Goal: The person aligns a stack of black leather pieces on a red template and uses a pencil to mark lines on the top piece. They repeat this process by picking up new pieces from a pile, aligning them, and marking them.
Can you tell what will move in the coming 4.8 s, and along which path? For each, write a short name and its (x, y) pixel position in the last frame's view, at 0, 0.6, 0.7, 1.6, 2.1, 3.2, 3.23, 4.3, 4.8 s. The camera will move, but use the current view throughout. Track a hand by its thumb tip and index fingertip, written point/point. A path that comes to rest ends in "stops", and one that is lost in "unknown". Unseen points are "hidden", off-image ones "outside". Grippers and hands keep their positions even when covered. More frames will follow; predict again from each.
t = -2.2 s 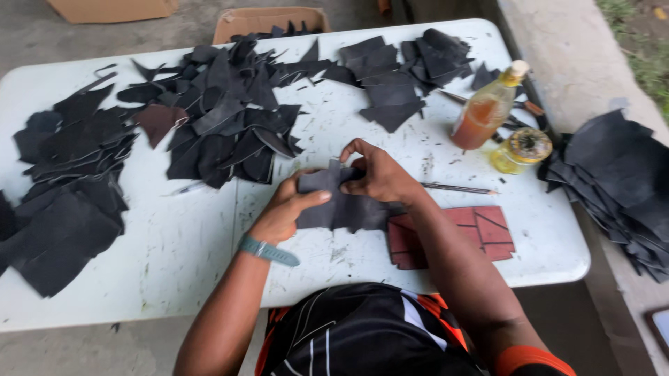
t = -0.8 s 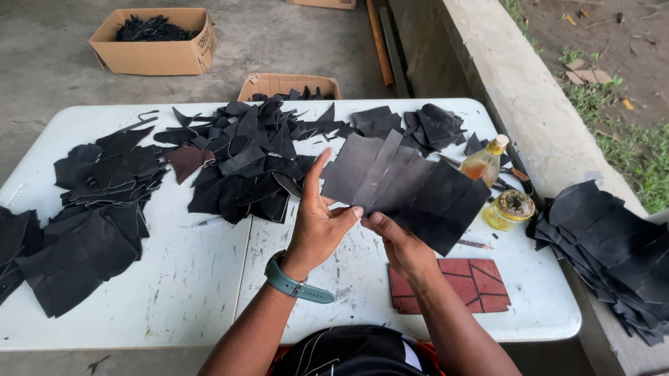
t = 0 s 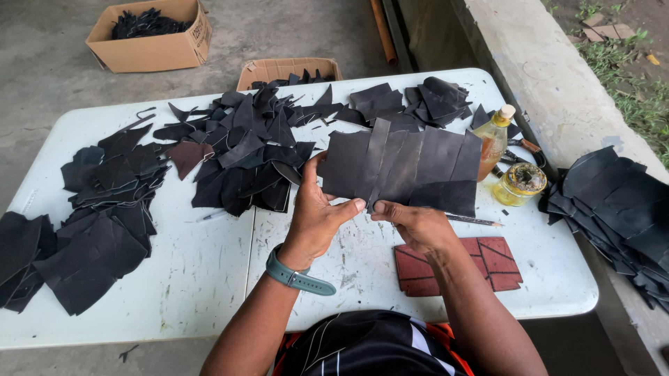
black leather patchwork panel: (402, 169) (402, 167) (405, 170) (370, 205) stops
red template with black lines: (458, 265) (458, 265) (458, 265) (458, 265) (458, 265) (458, 265) (458, 265) (458, 265) (444, 255)
left hand: (361, 203)/(337, 151) (361, 202)/(337, 153) (362, 200)/(338, 156) (345, 217)/(322, 176) (347, 239)/(340, 198) (347, 238)/(339, 195) (346, 238)/(339, 195) (345, 236)/(338, 195) (347, 234)/(318, 189)
right hand: (385, 207)/(379, 208) (389, 203)/(382, 205) (385, 203)/(378, 202) (401, 267)/(378, 253) (352, 204)/(351, 206) (354, 205)/(351, 207) (355, 203)/(352, 205) (349, 242)/(343, 212) (414, 270)/(417, 232)

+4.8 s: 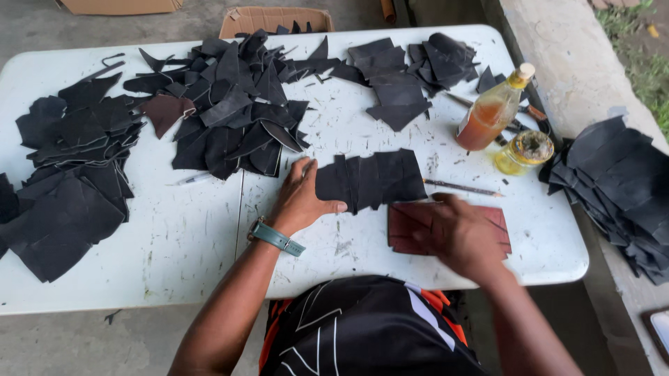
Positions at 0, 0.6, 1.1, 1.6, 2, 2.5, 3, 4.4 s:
black leather patchwork panel: (370, 181) (353, 188) (350, 176) (349, 170) (350, 169) (369, 163) (381, 161) (372, 167)
red template with black lines: (447, 230) (378, 192) (354, 182) (350, 175) (350, 171) (369, 166) (381, 165) (371, 169)
black pencil with orange eraser: (461, 187) (461, 187) (456, 193) (422, 152) (425, 147) (445, 147) (450, 151) (450, 150)
left hand: (345, 207)/(315, 159) (293, 161)/(316, 173) (311, 189)/(312, 166) (301, 179)/(306, 159) (301, 175)/(308, 159) (320, 174)/(320, 161) (333, 172)/(329, 160) (319, 168)/(313, 141)
right hand: (415, 244)/(420, 206) (378, 184)/(382, 166) (458, 195)/(458, 185) (393, 167)/(393, 159) (396, 162)/(400, 157) (417, 157)/(422, 156) (427, 159)/(430, 156) (424, 160)/(427, 155)

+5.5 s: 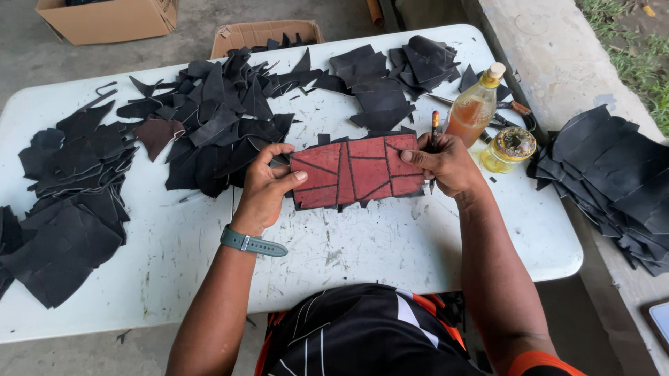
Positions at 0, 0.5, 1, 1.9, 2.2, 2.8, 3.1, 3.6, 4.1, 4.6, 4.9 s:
black leather patchwork panel: (355, 169) (358, 173) (364, 191) (368, 197) (367, 195) (354, 190) stops
red template with black lines: (355, 171) (358, 175) (364, 192) (369, 198) (368, 195) (355, 189) stops
black pencil with orange eraser: (434, 151) (434, 153) (426, 166) (425, 171) (505, 148) (431, 150) (300, 167) (300, 167) (323, 129) (313, 137) (303, 142)
left hand: (303, 173)/(294, 147) (304, 179)/(297, 156) (320, 201)/(298, 179) (320, 202)/(354, 181) (347, 209)/(370, 194) (383, 222)/(376, 186) (385, 220)/(375, 198) (387, 221)/(374, 200) (384, 221)/(379, 186) (379, 216)/(384, 185) (379, 210)/(383, 180)
right hand: (405, 154)/(411, 154) (405, 158)/(413, 158) (402, 184)/(426, 179) (399, 189)/(422, 179) (481, 147)/(471, 152) (395, 167)/(390, 162) (298, 193)/(298, 187) (300, 193)/(313, 184) (305, 157)/(309, 153) (311, 165)/(312, 161) (303, 169)/(305, 165)

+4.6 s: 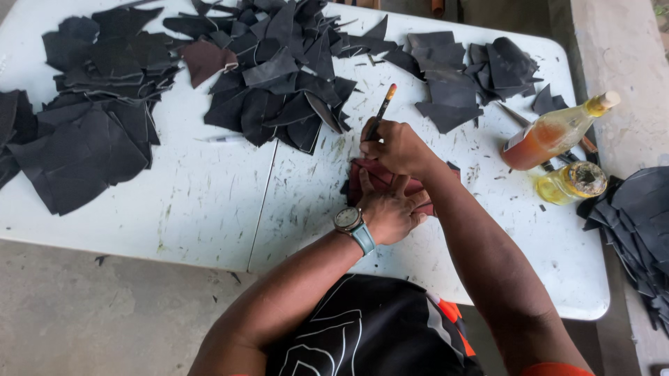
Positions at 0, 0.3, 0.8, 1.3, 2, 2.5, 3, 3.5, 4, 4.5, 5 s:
black pencil with orange eraser: (378, 119) (365, 121) (392, 124) (417, 122) (387, 118) (469, 141) (413, 133) (396, 123) (410, 129) (456, 136) (481, 139)
left hand: (421, 219)/(433, 189) (423, 214)/(433, 184) (421, 216)/(434, 189) (420, 217)/(429, 192) (426, 216)/(435, 191) (426, 214)/(431, 187) (427, 213)/(436, 187) (425, 214)/(433, 190) (425, 216)/(433, 191) (428, 217)/(439, 192) (419, 205)/(448, 183)
right hand: (366, 147)/(368, 143) (356, 149)/(360, 145) (378, 150)/(380, 145) (389, 150)/(394, 146) (391, 149)/(395, 143) (458, 163)/(458, 161) (410, 154)/(417, 148) (379, 152)/(380, 149) (392, 155)/(395, 152) (444, 161)/(449, 157) (464, 166)/(468, 161)

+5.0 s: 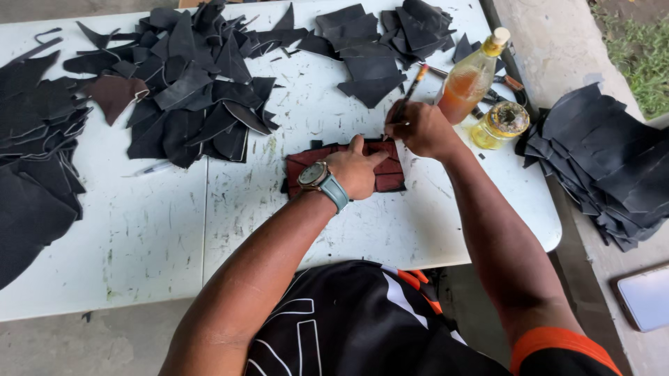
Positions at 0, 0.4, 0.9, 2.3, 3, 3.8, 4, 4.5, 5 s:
black pencil with orange eraser: (405, 102) (433, 106) (428, 120) (438, 161) (423, 159) (447, 161) (431, 173) (425, 175) (393, 178)
right hand: (396, 133)/(398, 127) (406, 129)/(410, 128) (406, 136)/(408, 131) (415, 174)/(416, 168) (405, 181)/(411, 176) (417, 179)/(417, 176) (407, 186)/(408, 182) (395, 190)/(395, 185) (363, 194)/(365, 188)

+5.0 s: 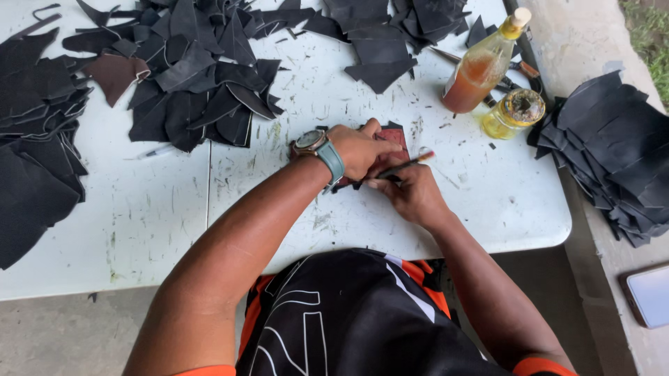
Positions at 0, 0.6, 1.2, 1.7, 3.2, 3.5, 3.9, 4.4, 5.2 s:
black pencil with orange eraser: (398, 168) (403, 169) (385, 171) (365, 176) (361, 170) (363, 173) (327, 172) (321, 165) (320, 168)
left hand: (367, 177)/(396, 149) (353, 173)/(388, 154) (339, 165)/(381, 152) (330, 187)/(371, 160) (320, 182)/(365, 158) (324, 181)/(372, 158) (331, 171)/(371, 154) (343, 158)/(383, 152) (329, 169)/(376, 155)
right hand: (368, 185)/(370, 178) (366, 184)/(367, 178) (351, 188)/(353, 184) (343, 192)/(344, 185) (349, 185)/(351, 180) (343, 186)/(345, 181) (311, 187)/(309, 180) (303, 180)/(302, 171) (314, 182)/(310, 175)

